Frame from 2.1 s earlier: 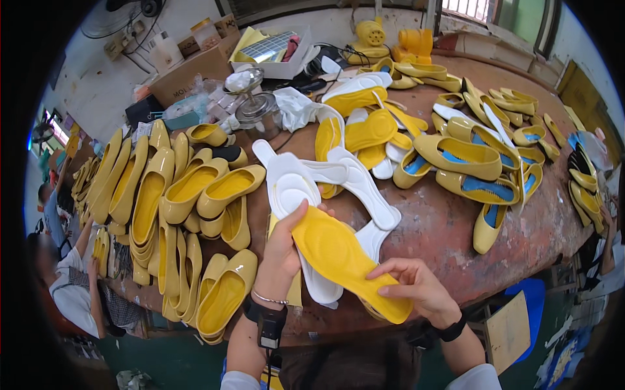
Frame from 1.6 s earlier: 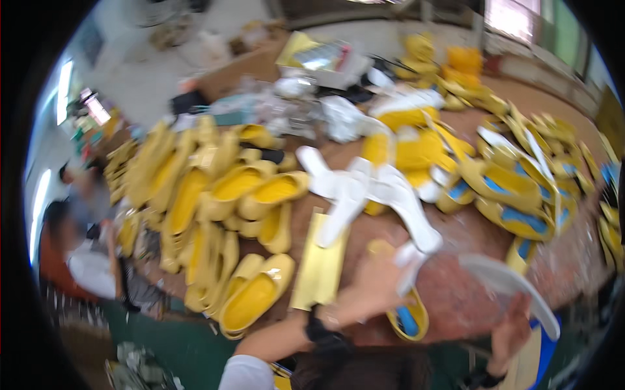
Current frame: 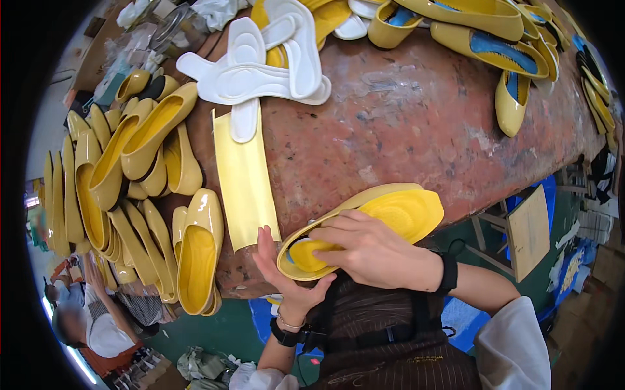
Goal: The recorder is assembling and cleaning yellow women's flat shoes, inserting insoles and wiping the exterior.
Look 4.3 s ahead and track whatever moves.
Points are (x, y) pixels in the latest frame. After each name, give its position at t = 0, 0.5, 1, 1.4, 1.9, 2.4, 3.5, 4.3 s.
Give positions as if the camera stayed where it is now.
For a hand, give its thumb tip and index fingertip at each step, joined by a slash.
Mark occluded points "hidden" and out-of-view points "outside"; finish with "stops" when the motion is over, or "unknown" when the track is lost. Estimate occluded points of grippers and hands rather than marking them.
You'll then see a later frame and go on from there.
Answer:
yellow flat shoe: (350, 226) (336, 216) (319, 247) (340, 249) (372, 196) (371, 187) (371, 195) (329, 231)
yellow and white insole: (376, 224) (364, 227) (352, 236) (343, 242) (374, 242) (374, 201) (369, 221) (325, 260)
yellow sticker sheet: (244, 180) (244, 180) (244, 180) (244, 180) (244, 180) (244, 180) (244, 180) (266, 167)
left hand: (339, 273)/(252, 250) (342, 288)/(250, 257) (305, 260)/(300, 250) (353, 273)/(320, 241) (385, 277)/(380, 255) (393, 275)/(381, 254) (396, 272)/(386, 244) (254, 178)/(232, 168)
right hand: (342, 266)/(324, 255) (330, 267)/(318, 254) (330, 266)/(309, 258) (373, 204)/(362, 189) (390, 252)/(382, 232) (375, 223)/(368, 185) (382, 188)/(386, 177) (405, 227)/(389, 204)

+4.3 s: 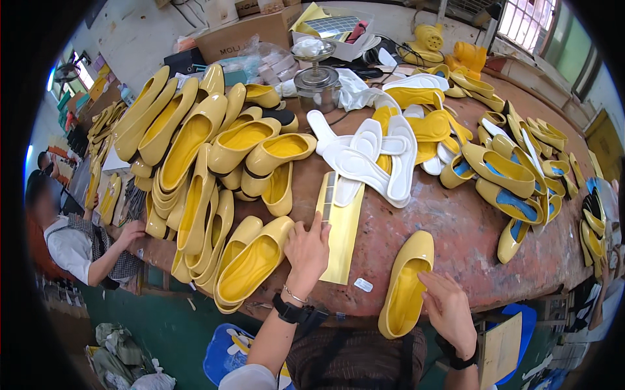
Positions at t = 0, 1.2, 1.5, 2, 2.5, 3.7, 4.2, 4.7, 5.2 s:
yellow flat shoe: (407, 283) (407, 283) (407, 283) (407, 283) (407, 283) (407, 283) (407, 283) (407, 283) (364, 276)
yellow sticker sheet: (338, 229) (371, 334) (375, 330) (380, 324) (374, 333) (376, 335) (371, 331) (334, 215) (334, 215)
small silver sticker: hidden hidden hidden hidden (363, 321) (368, 316) (366, 322) (396, 314) (421, 307)
left hand: (327, 232)/(312, 215) (350, 327)/(350, 318) (358, 326)/(359, 317) (355, 334)/(364, 315) (348, 325)/(347, 318) (350, 324)/(353, 315) (340, 323)/(346, 316) (396, 305)/(387, 279) (303, 304)/(341, 280)
right hand: (426, 296)/(421, 279) (371, 323)/(365, 318) (382, 322)/(374, 306) (380, 318)/(371, 307) (382, 317)/(382, 312) (377, 325)/(358, 310) (383, 328)/(381, 324) (480, 301)/(488, 280) (416, 313)/(424, 263)

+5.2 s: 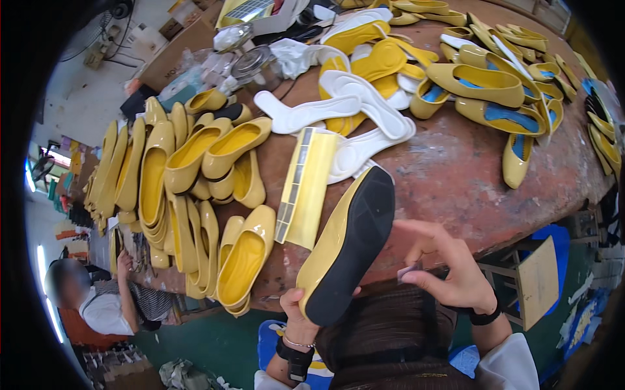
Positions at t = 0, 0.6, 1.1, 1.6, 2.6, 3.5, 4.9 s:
yellow flat shoe: (347, 246) (340, 267) (336, 256) (335, 260) (125, 178) (130, 164) (130, 164)
small silver sticker: (407, 272) (367, 266) (348, 283) (347, 285) hidden hidden hidden
yellow flat shoe: (476, 84) (476, 84) (476, 84) (476, 84) (431, 174) (431, 179) (360, 258)
yellow and white insole: (369, 101) (369, 101) (369, 101) (369, 101) (369, 101) (503, 97) (373, 259)
left hand: (291, 291)/(328, 255) (287, 320)/(323, 273) (280, 312)/(317, 267) (261, 290)/(272, 253) (115, 185)/(113, 178) (455, 249)/(442, 208) (354, 301)/(281, 275)
right hand: (404, 279)/(397, 219) (359, 282)/(342, 214) (354, 292)/(329, 237) (350, 278)/(363, 196) (425, 205)/(432, 201) (517, 120)/(502, 81) (338, 292)/(327, 284)

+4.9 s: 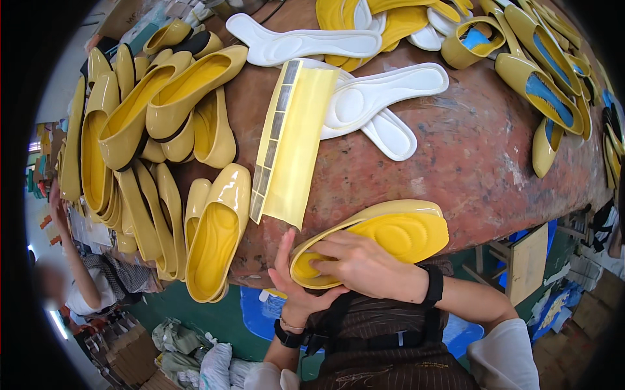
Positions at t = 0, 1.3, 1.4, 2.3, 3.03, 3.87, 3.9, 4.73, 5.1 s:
yellow flat shoe: (363, 239) (380, 217) (383, 213) (386, 204) (383, 204) (380, 203) (380, 203) (317, 183) (299, 161)
yellow and white insole: (381, 242) (385, 219) (381, 233) (380, 222) (381, 218) (377, 223) (377, 223) (317, 195) (298, 172)
yellow flat shoe: (539, 92) (539, 92) (539, 92) (539, 92) (539, 92) (539, 92) (539, 92) (532, 84) (488, 137)
left hand: (352, 286)/(263, 267) (388, 284)/(382, 249) (392, 282)/(388, 248) (386, 284)/(380, 263) (387, 285)/(381, 261) (388, 282)/(382, 258) (388, 281)/(382, 256) (336, 246)/(315, 219) (310, 218)/(297, 214)
right hand: (333, 277)/(320, 266) (398, 180)/(405, 145) (407, 223)/(410, 203) (379, 237)/(383, 188) (381, 259)/(383, 207) (364, 212)/(371, 194) (363, 212)/(370, 195) (557, 125)/(556, 128) (463, 141)/(469, 143)

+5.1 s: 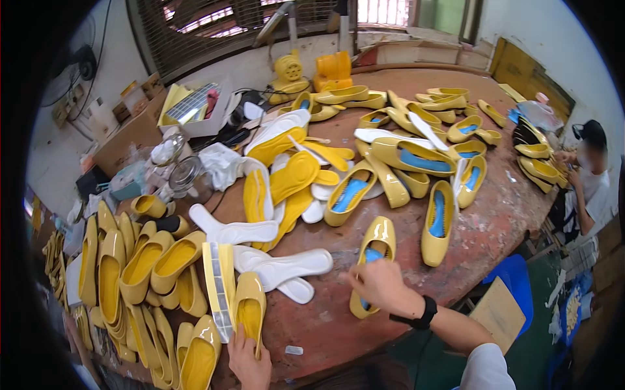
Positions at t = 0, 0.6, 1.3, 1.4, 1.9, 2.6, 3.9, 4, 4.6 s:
yellow flat shoe: (249, 312) (246, 318) (246, 318) (246, 318) (261, 317) (262, 301) stops
yellow flat shoe: (351, 193) (317, 308) (320, 310) (315, 325) (305, 346) (307, 344) (281, 358) stops
yellow and white insole: (288, 267) (288, 267) (277, 282) (279, 281) (317, 242) (426, 300) (298, 359) stops
left hand: (263, 347)/(254, 345) (327, 359)/(308, 335) (309, 345)/(304, 345) (308, 361)/(301, 363) (270, 367)/(260, 360) (302, 381)/(290, 373) outside/(220, 377) outside/(220, 375) (259, 379)/(254, 374)
right hand: (347, 277)/(356, 276) (291, 295)/(295, 285) (291, 292)/(288, 288) (291, 279)/(291, 278) (316, 243)/(315, 237) (419, 303)/(408, 291) (279, 383)/(271, 376) (278, 382)/(268, 374) (276, 385)/(264, 380)

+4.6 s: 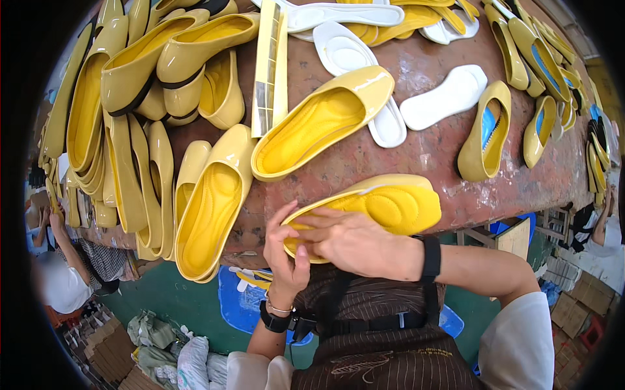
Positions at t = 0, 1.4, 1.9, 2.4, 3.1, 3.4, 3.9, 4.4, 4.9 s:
yellow flat shoe: (485, 131) (485, 131) (485, 131) (485, 131) (485, 131) (485, 131) (485, 131) (447, 56) (443, 58)
yellow flat shoe: (356, 213) (385, 192) (386, 193) (379, 191) (314, 99) (315, 93) (329, 102) stops
yellow and white insole: (371, 213) (386, 209) (386, 206) (380, 206) (306, 106) (306, 102) (319, 114) stops
yellow and white insole: (444, 97) (444, 97) (444, 97) (444, 97) (451, 115) (514, 100) (525, 146) (528, 183) (540, 211)
yellow flat shoe: (539, 131) (539, 131) (539, 131) (539, 131) (539, 131) (539, 131) (546, 123) (475, 152) (389, 215)
left hand: (304, 242)/(293, 232) (399, 272)/(386, 237) (397, 268)/(385, 247) (396, 270)/(388, 240) (285, 176)/(269, 161) (278, 173)/(278, 155) (457, 221)/(471, 189) (447, 123)/(469, 116) (349, 245)/(346, 248)
right hand: (322, 253)/(303, 242) (390, 206)/(387, 177) (386, 214)/(385, 173) (373, 187)/(381, 186) (432, 115)/(426, 107) (507, 118)/(513, 96) (529, 140)/(530, 144) (524, 189)/(526, 182) (551, 207)/(522, 174)

